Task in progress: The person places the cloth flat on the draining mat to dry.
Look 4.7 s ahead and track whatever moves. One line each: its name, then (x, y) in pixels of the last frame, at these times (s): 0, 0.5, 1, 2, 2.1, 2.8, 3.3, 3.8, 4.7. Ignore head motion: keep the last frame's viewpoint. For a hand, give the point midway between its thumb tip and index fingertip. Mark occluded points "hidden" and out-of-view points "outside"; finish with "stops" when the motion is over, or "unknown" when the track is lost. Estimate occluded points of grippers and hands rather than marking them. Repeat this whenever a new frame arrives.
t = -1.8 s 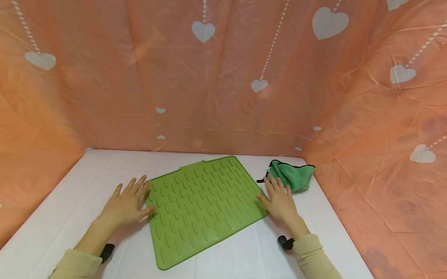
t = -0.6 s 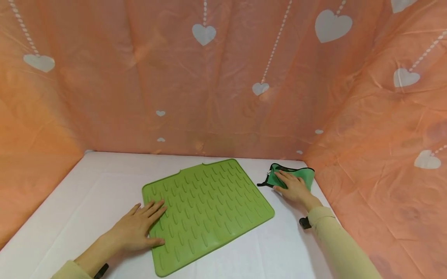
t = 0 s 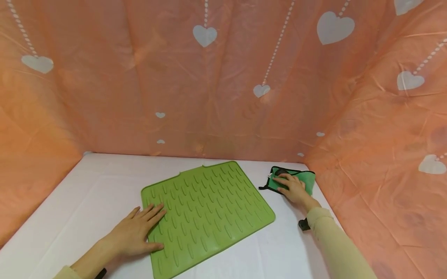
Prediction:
green cloth with black trim: (291, 181) (289, 180) (289, 177) (242, 173) (232, 179) (208, 208) (207, 212) (207, 217) (207, 213)
right hand: (273, 183) (273, 184) (281, 176) (243, 171) (232, 177) (196, 222) (196, 221) (201, 206) (211, 194)

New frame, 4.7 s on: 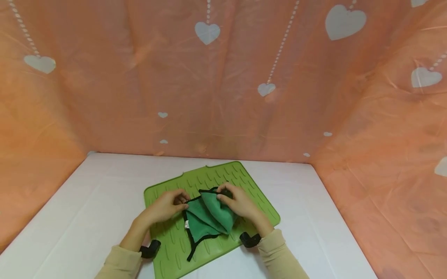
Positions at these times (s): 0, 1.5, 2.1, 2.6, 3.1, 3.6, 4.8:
green cloth with black trim: (210, 215) (208, 211) (208, 210) (208, 206) (206, 199) stops
left hand: (187, 205) (185, 200) (187, 201) (179, 193) (169, 192) (164, 197) (169, 192)
right hand: (214, 195) (237, 187) (237, 194) (242, 184) (237, 173) (229, 171) (233, 175)

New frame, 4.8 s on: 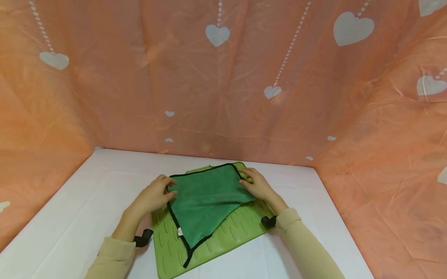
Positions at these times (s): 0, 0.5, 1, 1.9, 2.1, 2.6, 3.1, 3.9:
green cloth with black trim: (207, 199) (209, 199) (209, 200) (210, 201) (213, 203) (214, 207) stops
left hand: (174, 189) (190, 218) (194, 243) (192, 246) (189, 246) (189, 254) (179, 244) (179, 245)
right hand: (237, 175) (251, 189) (247, 201) (248, 189) (251, 190) (251, 205) (258, 220) (263, 222)

